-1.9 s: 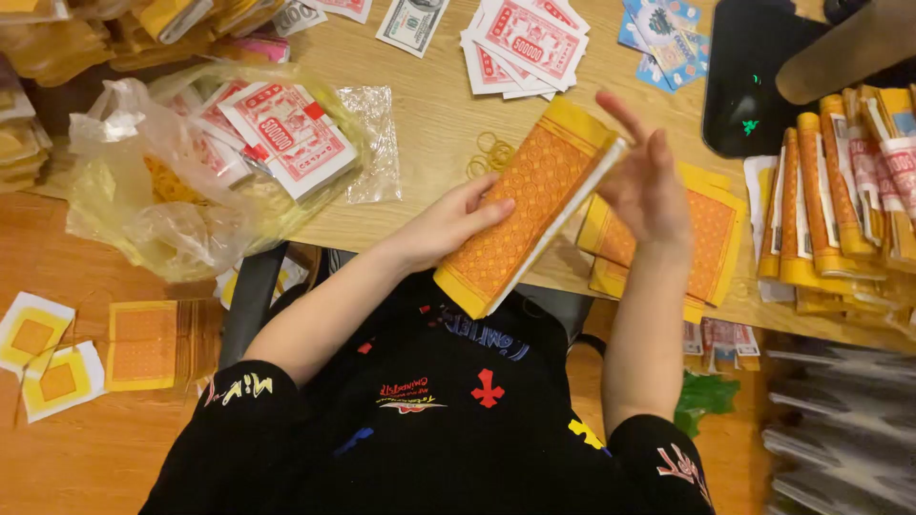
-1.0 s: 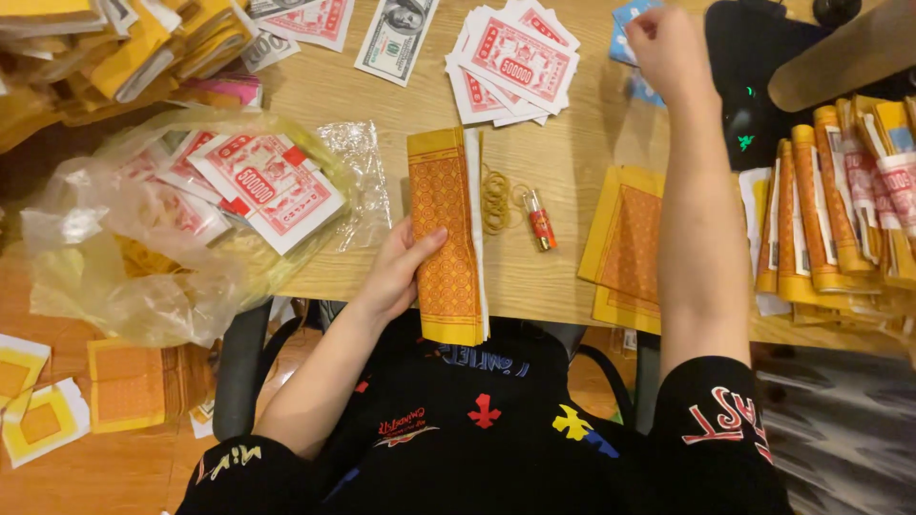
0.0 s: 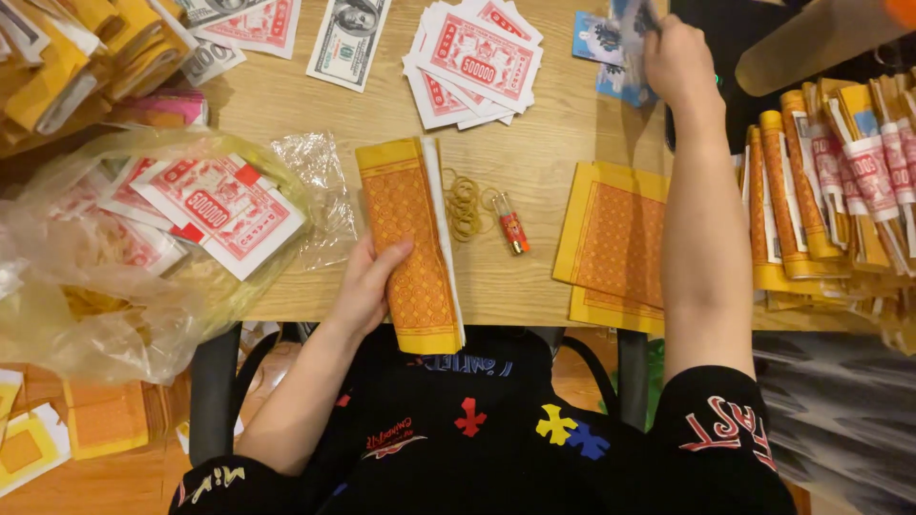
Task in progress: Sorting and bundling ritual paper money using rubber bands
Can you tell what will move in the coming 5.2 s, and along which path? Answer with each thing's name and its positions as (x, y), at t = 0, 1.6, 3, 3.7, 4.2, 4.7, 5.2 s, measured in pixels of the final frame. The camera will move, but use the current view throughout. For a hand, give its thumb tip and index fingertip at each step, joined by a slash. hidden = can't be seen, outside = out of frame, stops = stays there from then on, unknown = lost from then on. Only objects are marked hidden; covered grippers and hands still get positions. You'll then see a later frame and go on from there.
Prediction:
folded yellow-orange joss paper bundle: (411, 245) (548, 171) (378, 197) (375, 213) (416, 242) (403, 225) (446, 220)
single blue ritual banknote: (634, 36) (557, 172) (369, 214) (370, 220) (415, 247) (418, 242) (446, 239)
single red-and-white ritual note: (481, 59) (481, 59) (477, 59) (491, 56) (457, 216) (439, 207) (457, 252)
right hand: (654, 33)/(658, 40) (555, 174)/(557, 150) (493, 123)/(472, 47) (503, 60)/(481, 51) (466, 253)/(429, 223) (488, 271)/(457, 229) (468, 249)/(470, 219)

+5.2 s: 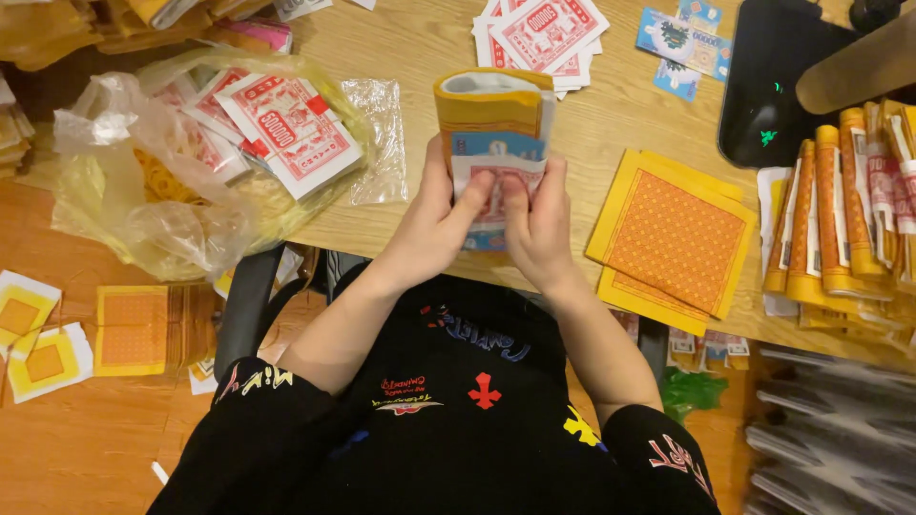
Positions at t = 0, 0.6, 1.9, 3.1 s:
folded yellow-orange joss paper bundle: (495, 150) (444, 191) (524, 174) (582, 142)
single blue ritual banknote: (495, 160) (436, 190) (520, 185) (573, 164)
single red-and-white ritual note: (497, 193) (454, 201) (524, 205) (536, 191)
left hand: (480, 174)/(469, 126) (436, 171)/(438, 157) (517, 185)/(497, 149) (523, 192)/(512, 133)
right hand: (511, 180)/(517, 157) (483, 186)/(486, 177) (529, 187)/(550, 152) (572, 161)/(609, 127)

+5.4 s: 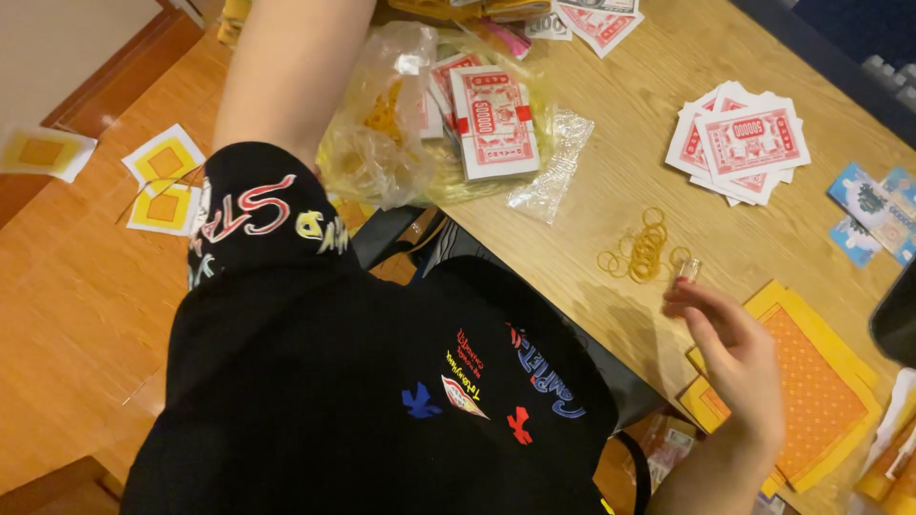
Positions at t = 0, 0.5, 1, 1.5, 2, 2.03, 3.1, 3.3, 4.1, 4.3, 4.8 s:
banded stack of red-and-white notes: (495, 120) (495, 120) (495, 120) (495, 120) (495, 120) (495, 120) (497, 101) (510, 108) (514, 96) (517, 95) (530, 86)
translucent yellow plastic bag: (408, 114) (408, 114) (408, 114) (408, 114) (408, 114) (408, 114) (400, 106) (423, 103) (399, 96) (402, 105) (411, 82)

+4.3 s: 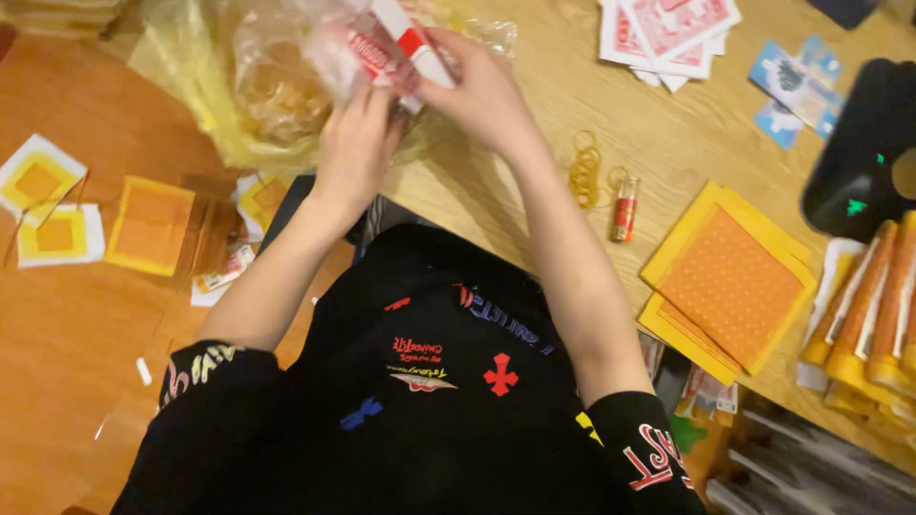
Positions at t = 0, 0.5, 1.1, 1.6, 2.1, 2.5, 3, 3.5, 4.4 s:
banded stack of red-and-white notes: (412, 43) (424, 28) (421, 38) (438, 62) stops
translucent yellow plastic bag: (279, 79) (281, 48) (301, 51) stops
plastic-wrapped pack of blue notes: hidden hidden hidden (386, 92) (568, 133) (560, 239) (613, 293) (607, 305) (618, 271)
left hand: (400, 122)/(394, 94) (429, 108)/(420, 92) (381, 103)/(409, 86) (346, 83)/(334, 67) (471, 170)/(468, 104) (575, 212)/(576, 178) (603, 277)/(601, 174) (593, 266)/(618, 205) (587, 222)/(606, 214)
right hand: (404, 86)/(408, 32) (421, 80)/(429, 26) (420, 90)/(439, 30) (414, 115)/(419, 81) (573, 175)/(577, 143) (575, 286)/(641, 217) (607, 300)/(620, 261) (593, 314)/(602, 272) (682, 288)/(664, 275)

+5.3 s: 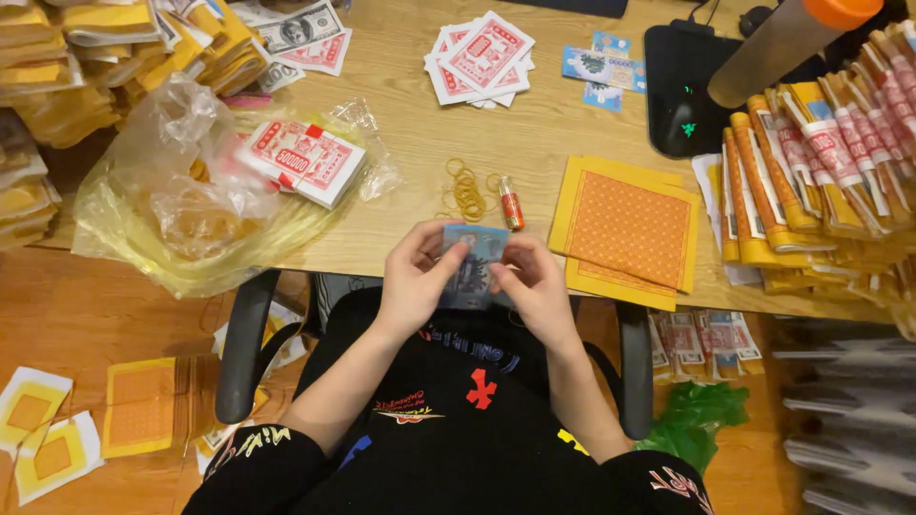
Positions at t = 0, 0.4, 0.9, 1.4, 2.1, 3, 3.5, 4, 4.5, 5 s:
plastic-wrapped pack of blue notes: (474, 266) (490, 283) (507, 317) (485, 259) (490, 262) (483, 249) (485, 263) (464, 256) stops
left hand: (465, 248)/(462, 220) (472, 257)/(477, 232) (500, 309)/(503, 269) (443, 238)/(451, 225) (476, 273)/(469, 247) (455, 234)/(453, 236) (439, 224)/(454, 224) (421, 214)/(437, 213) (425, 218)/(440, 220) (418, 215)/(433, 214)
right hand: (490, 266)/(500, 247) (505, 253)/(494, 239) (485, 270)/(463, 260) (506, 266)/(514, 231) (524, 246)/(521, 227) (522, 255)/(530, 232) (506, 278)/(519, 254) (541, 258)/(512, 255) (491, 290)/(496, 275) (497, 277)/(493, 278)

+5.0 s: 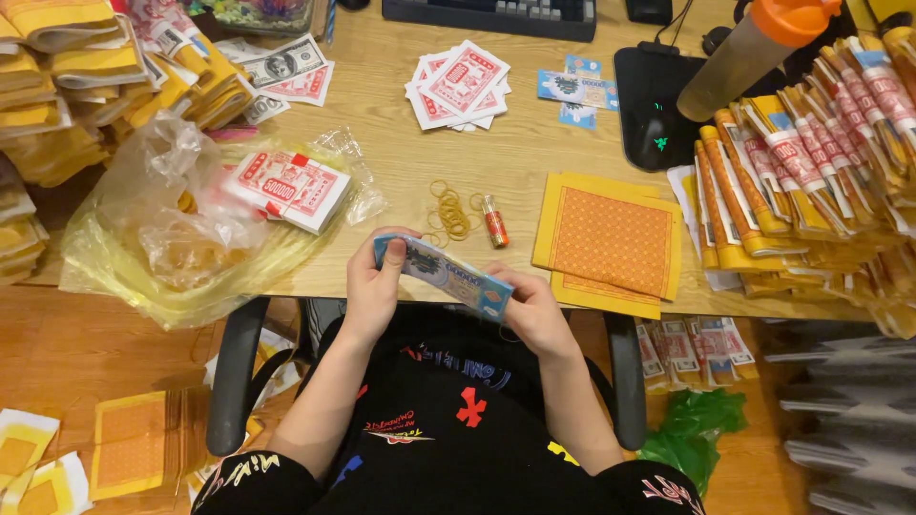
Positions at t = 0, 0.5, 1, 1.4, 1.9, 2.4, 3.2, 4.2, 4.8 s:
plastic-wrapped pack of blue notes: (444, 275) (439, 279) (450, 269) (422, 273) (447, 290) (441, 292) (443, 289) (458, 332) (475, 321)
left hand: (401, 236)/(417, 235) (398, 236)/(415, 238) (400, 241)/(417, 241) (377, 238)/(391, 234) (406, 250)/(421, 247) (397, 245)/(415, 245) (405, 248)/(421, 243) (442, 321)/(464, 279) (465, 329)/(494, 294)
right hand: (481, 293)/(478, 294) (473, 309)/(476, 306) (479, 296)/(473, 272) (559, 278)/(557, 280) (515, 320)/(499, 277) (502, 317)/(484, 293) (478, 307)/(479, 305) (546, 270)/(543, 274) (496, 337)/(486, 316)

